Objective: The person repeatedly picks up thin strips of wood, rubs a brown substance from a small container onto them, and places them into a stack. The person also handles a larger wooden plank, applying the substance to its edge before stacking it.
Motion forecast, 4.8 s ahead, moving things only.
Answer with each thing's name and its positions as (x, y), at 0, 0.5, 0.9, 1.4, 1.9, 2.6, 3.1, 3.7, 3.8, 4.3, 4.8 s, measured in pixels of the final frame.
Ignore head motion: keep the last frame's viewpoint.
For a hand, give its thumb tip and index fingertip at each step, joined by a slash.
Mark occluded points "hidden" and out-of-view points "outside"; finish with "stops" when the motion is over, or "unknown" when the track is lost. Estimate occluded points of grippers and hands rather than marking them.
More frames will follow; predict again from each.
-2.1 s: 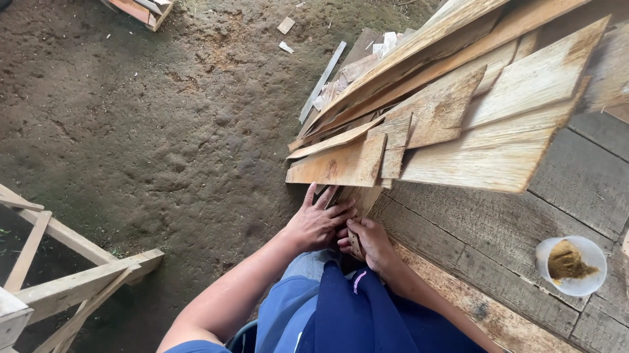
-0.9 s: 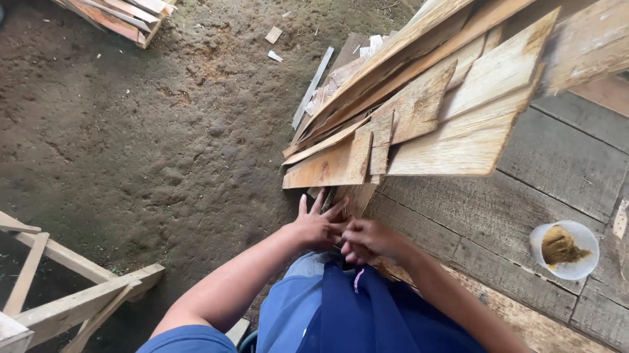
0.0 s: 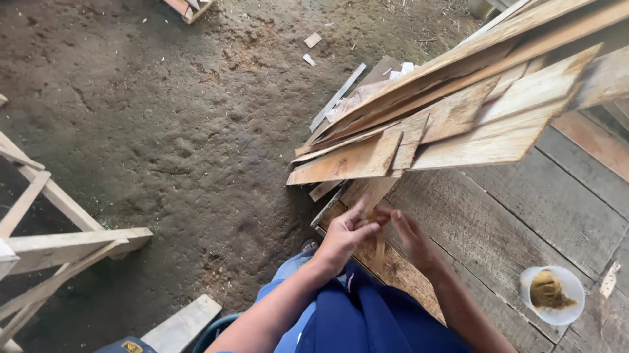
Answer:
thin perforated tan strip: (378, 235) (360, 214) (354, 208) (360, 212) hidden hidden (491, 289) (557, 307) (555, 303) (557, 297) (568, 308)
left hand: (376, 227)/(368, 197) (332, 234)/(314, 193) (353, 244)/(354, 219) (364, 230)/(352, 205) (361, 227)/(357, 207) (397, 215)/(411, 196) (478, 284)/(490, 256) (542, 314)/(532, 298) (542, 308)/(529, 293) (544, 306)/(531, 295) (570, 311)/(563, 302)
right hand: (395, 208)/(375, 204) (372, 220)/(374, 224) (364, 214)/(370, 216) (365, 210)/(368, 213) (359, 208)/(363, 214) (457, 272)/(445, 259) (534, 303)/(511, 279) (603, 308)/(595, 294) (600, 301)/(590, 288) (558, 292)/(614, 287) (535, 289)/(595, 275)

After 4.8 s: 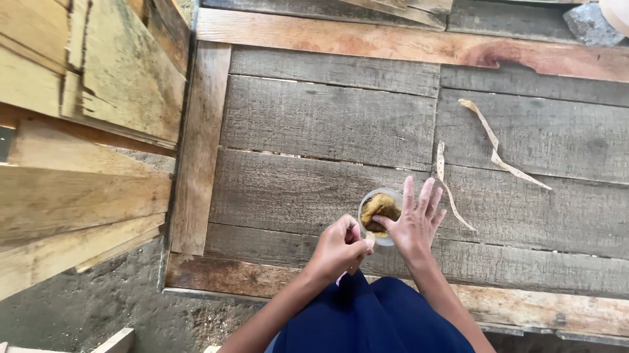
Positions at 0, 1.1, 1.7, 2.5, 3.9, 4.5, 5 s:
thin perforated tan strip: (367, 242) (282, 56) (229, 34) (232, 76) (231, 77) (234, 80) (246, 76)
left hand: (369, 244)/(362, 239) (234, 83)/(222, 57) (223, 59)/(212, 38) (229, 73)/(216, 45) (208, 31)/(207, 33) (222, 76)/(220, 46) (219, 70)/(219, 39)
right hand: (372, 220)/(410, 177) (281, 61)/(287, 64) (230, 38)/(234, 52) (218, 52)/(222, 59) (222, 57)/(222, 61) (221, 63)/(223, 67) (228, 58)/(228, 63)

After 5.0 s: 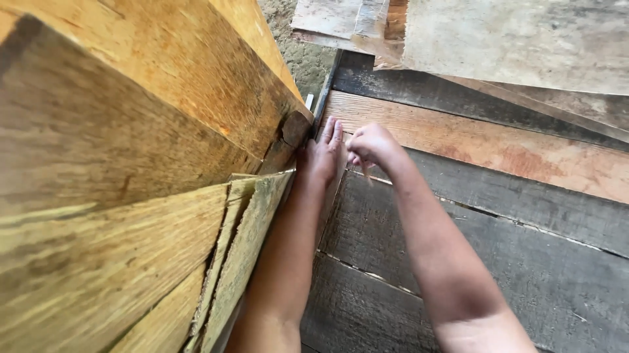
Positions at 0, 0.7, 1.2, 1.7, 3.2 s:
thin perforated tan strip: (365, 170) (400, 141) (395, 160) (362, 160) hidden
left hand: (335, 154)/(342, 121) (342, 141)/(337, 120) (387, 163)/(364, 114) (366, 169)/(344, 141) (346, 153)/(335, 134)
right hand: (349, 148)/(347, 152) (395, 155)/(391, 150) (411, 148)/(397, 142) (369, 173)/(364, 174) (342, 115)/(344, 116)

